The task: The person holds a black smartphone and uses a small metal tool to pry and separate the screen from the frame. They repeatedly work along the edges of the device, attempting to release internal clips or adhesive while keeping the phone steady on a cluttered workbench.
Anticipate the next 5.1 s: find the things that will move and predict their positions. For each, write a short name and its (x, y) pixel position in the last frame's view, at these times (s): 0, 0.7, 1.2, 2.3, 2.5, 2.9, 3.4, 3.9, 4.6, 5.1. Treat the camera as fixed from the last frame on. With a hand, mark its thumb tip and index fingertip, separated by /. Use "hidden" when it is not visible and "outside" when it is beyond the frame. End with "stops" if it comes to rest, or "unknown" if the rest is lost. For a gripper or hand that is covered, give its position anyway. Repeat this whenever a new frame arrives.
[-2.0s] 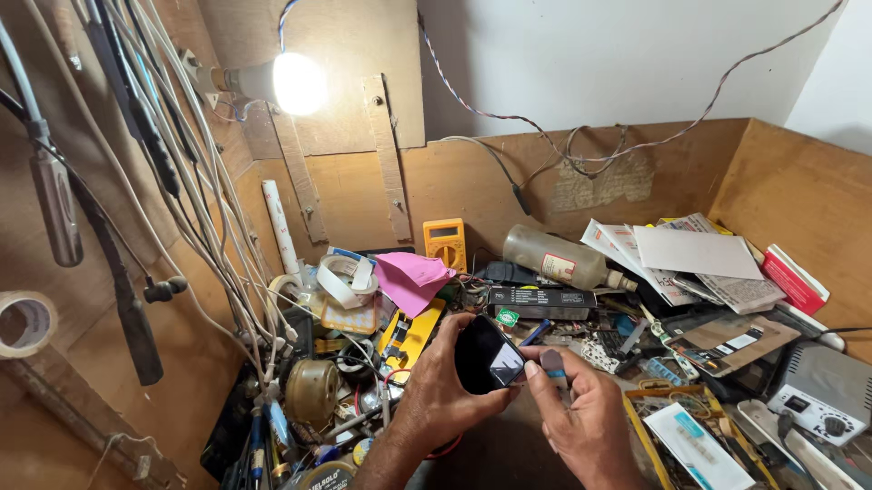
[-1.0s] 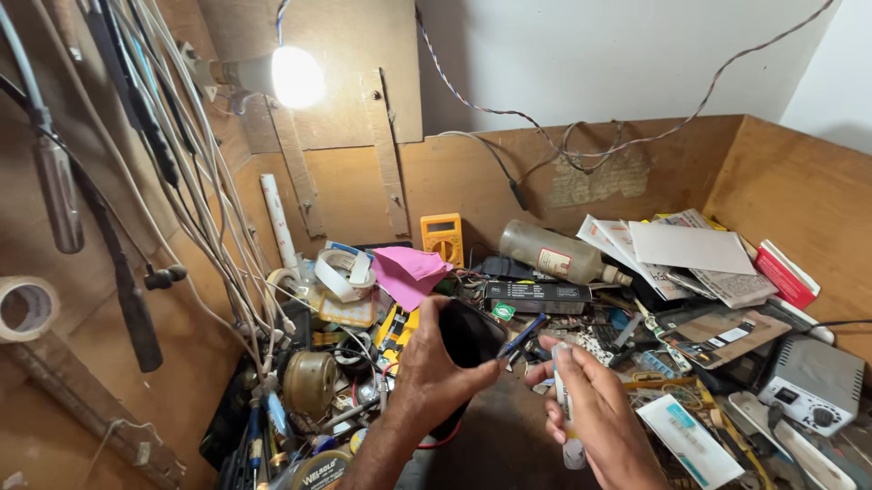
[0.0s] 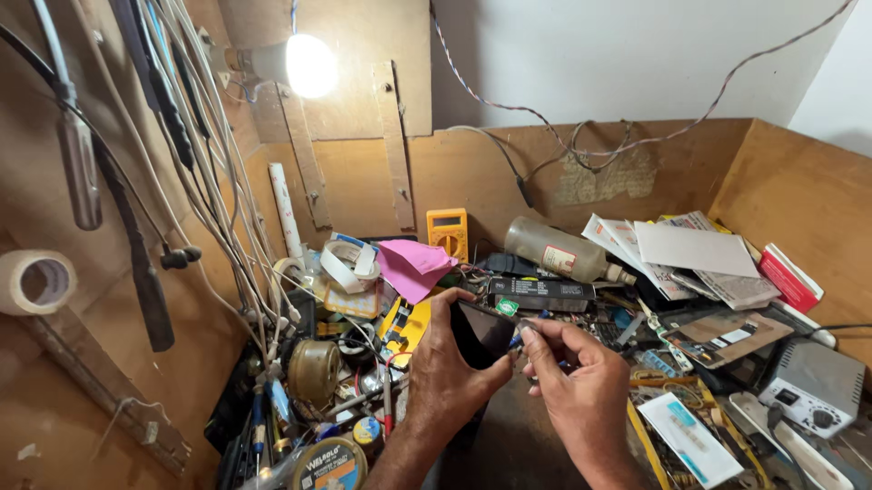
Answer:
black smartphone: (481, 336) (487, 337) (488, 339) (493, 347) (497, 344) (499, 341) (493, 340) (513, 359) (484, 329) (468, 327)
small metal pry tool with blue band: (529, 331) (548, 360) (539, 336) (549, 344) (563, 359) (538, 336) (566, 342) (565, 337) (555, 369) (542, 374)
left hand: (509, 355)/(464, 294) (517, 354)/(467, 294) (513, 359)/(467, 296) (519, 362)/(474, 300) (520, 361)/(477, 299) (521, 358)/(480, 298) (526, 358)/(467, 295) (487, 382)/(463, 322) (473, 330)/(472, 314) (445, 309)/(468, 305)
right hand: (526, 336)/(523, 324) (526, 336)/(532, 327) (529, 338)/(529, 328) (540, 347)/(540, 332) (542, 345)/(545, 330) (539, 346)/(539, 328) (533, 335)/(534, 327) (518, 357)/(525, 337) (548, 392)/(550, 357) (542, 377)/(534, 363)

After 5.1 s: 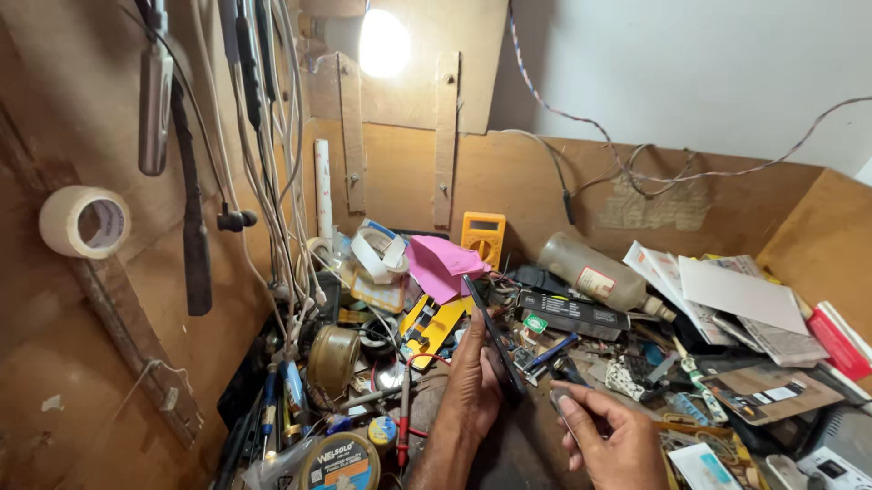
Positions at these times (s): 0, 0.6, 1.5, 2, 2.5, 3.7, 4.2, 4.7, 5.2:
black smartphone: (493, 338) (500, 346) (502, 349) (496, 350) (499, 351) (492, 350) (499, 367) stops
small metal pry tool with blue band: (563, 399) (533, 387) (535, 387) (531, 388) (535, 402) (520, 379) (527, 369) (504, 362) (503, 357)
left hand: (473, 316)/(496, 314) (485, 319)/(501, 314) (488, 320)/(506, 316) (478, 322)/(497, 334) (482, 326)/(502, 335) (471, 324)/(493, 318) (458, 319)/(492, 330) (455, 319)/(489, 320) (457, 320)/(488, 321)
right hand: (563, 401)/(555, 385) (527, 386)/(527, 379) (527, 386)/(530, 382) (521, 387)/(529, 381) (527, 402)/(535, 393) (513, 378)/(514, 375) (523, 371)/(520, 359) (501, 362)/(499, 359) (501, 360)/(499, 349)

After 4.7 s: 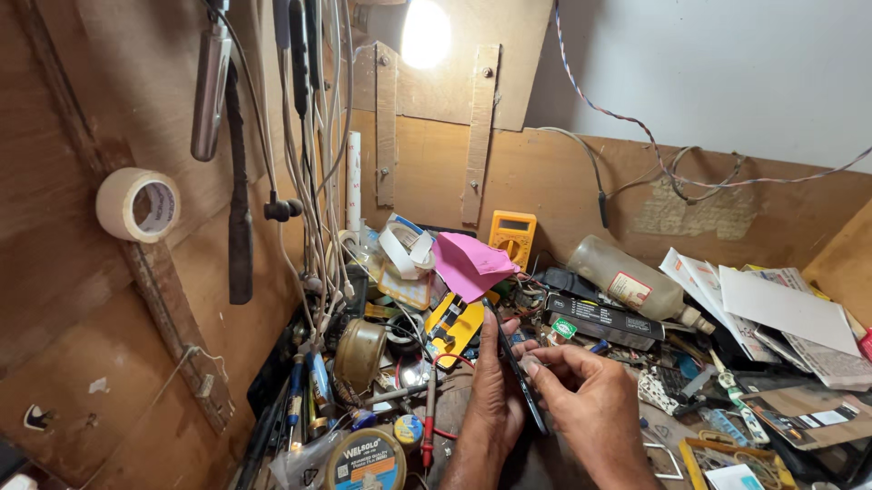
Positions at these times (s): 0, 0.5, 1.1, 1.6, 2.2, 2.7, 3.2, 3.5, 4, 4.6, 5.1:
small metal pry tool with blue band: (533, 366) (533, 361) (531, 358) (526, 354) (523, 354) (544, 368) (540, 361) (545, 367) (540, 358) (531, 345) (533, 343)
right hand: (529, 366)/(527, 363) (530, 364)/(527, 353) (531, 362)/(529, 350) (526, 357)/(526, 347) (522, 355)/(521, 347) (529, 348)/(524, 346) (528, 345)/(527, 351) (528, 344)/(529, 349) stops

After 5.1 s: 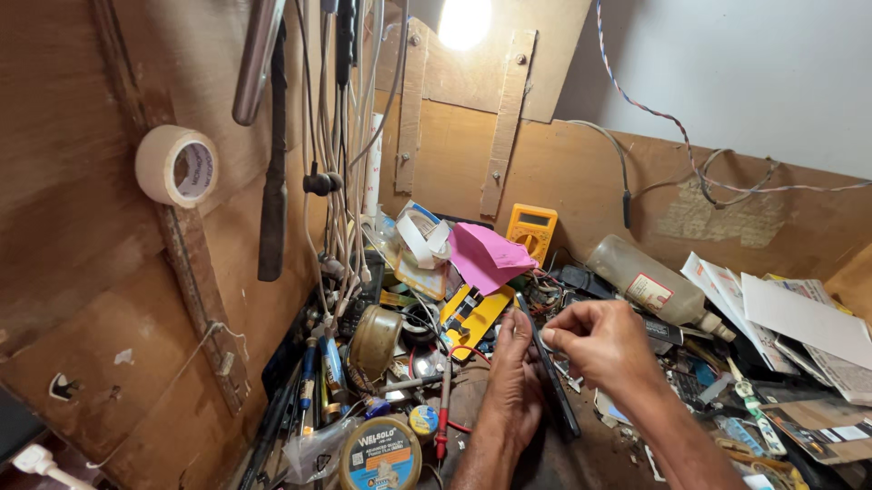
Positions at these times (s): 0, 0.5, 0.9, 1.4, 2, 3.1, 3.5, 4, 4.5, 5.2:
black smartphone: (548, 366) (547, 364) (547, 367) (548, 366) (551, 366) (571, 377) (569, 377) stops
small metal pry tool with blue band: (550, 340) (547, 337) (546, 334) (551, 342) (556, 346) (575, 348) (571, 347) (564, 350) (557, 360) (563, 362)
left hand: (513, 317)/(523, 305) (515, 317)/(527, 307) (515, 315)/(527, 305) (516, 315)/(526, 305) (527, 313)/(529, 304) (550, 322)/(542, 303) (547, 327)/(543, 305) (537, 338)/(540, 310) stops
right hand: (546, 335)/(547, 341) (545, 329)/(547, 324) (543, 330)/(545, 327) (545, 331)/(546, 335) (550, 339)/(549, 340) (574, 343)/(574, 340) (571, 346)/(571, 338) (563, 351)/(566, 344) (553, 357)/(555, 355) (565, 361)/(563, 349)

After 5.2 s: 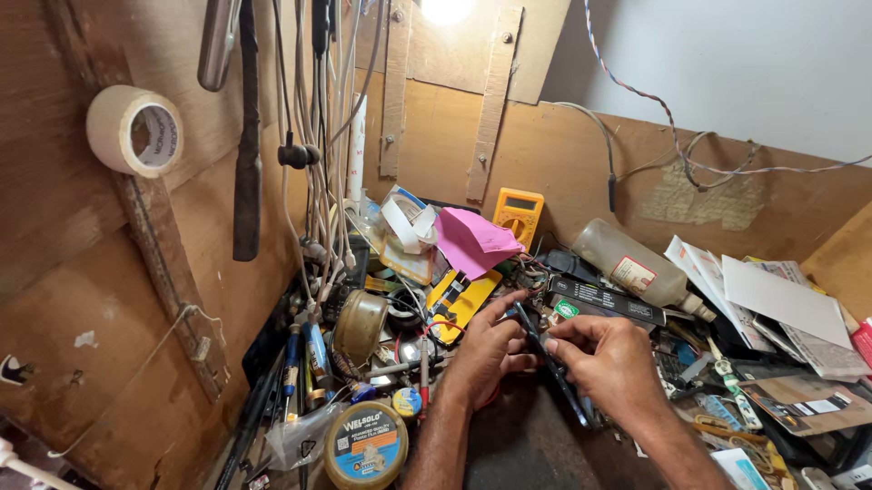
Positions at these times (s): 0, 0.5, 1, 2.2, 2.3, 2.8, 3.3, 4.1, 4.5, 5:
small metal pry tool with blue band: (549, 344) (535, 354) (532, 358) (587, 382) (589, 395) (580, 410) (578, 415) (577, 416) (581, 416) (586, 415)
left hand: (524, 328)/(528, 292) (526, 345)/(524, 298) stops
right hand: (551, 344)/(549, 332) (539, 356)/(539, 343) (534, 360)/(533, 349) (585, 384)/(584, 375) (586, 395)/(586, 387) (575, 408)/(579, 391) (576, 413)/(581, 399) (580, 425)/(576, 407) (582, 424)/(579, 408) (588, 421)/(587, 405)

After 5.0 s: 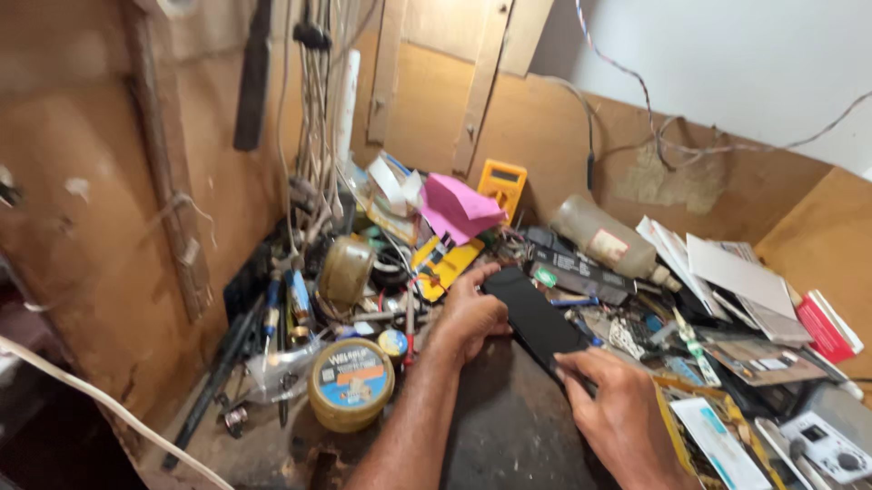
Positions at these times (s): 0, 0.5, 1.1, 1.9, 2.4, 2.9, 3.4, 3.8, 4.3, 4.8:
black smartphone: (540, 324) (540, 322) (551, 328) (542, 312) (542, 311) (557, 325) (557, 330) (562, 323) (520, 342) (528, 343)
small metal pry tool with blue band: (563, 369) (617, 363) (635, 367) (641, 374) (665, 378) (650, 377) (645, 382) (644, 384) (618, 373) (534, 294)
left hand: (505, 312)/(501, 267) (504, 313)/(498, 267) (514, 310)/(508, 268) (498, 299)/(491, 261) (502, 297)/(494, 257) (517, 304)/(511, 264) (521, 305)/(513, 269) (506, 257)/(528, 260) (458, 263)/(491, 275) (464, 263)/(494, 278)
right hand: (565, 374)/(564, 359) (614, 353)/(610, 358) (601, 353)/(597, 357) (606, 358)/(592, 373) (619, 357)/(613, 356) (618, 358)/(609, 357) (609, 365)/(617, 368) (615, 371)/(602, 377) (584, 366)/(579, 378) (528, 292)/(527, 304)

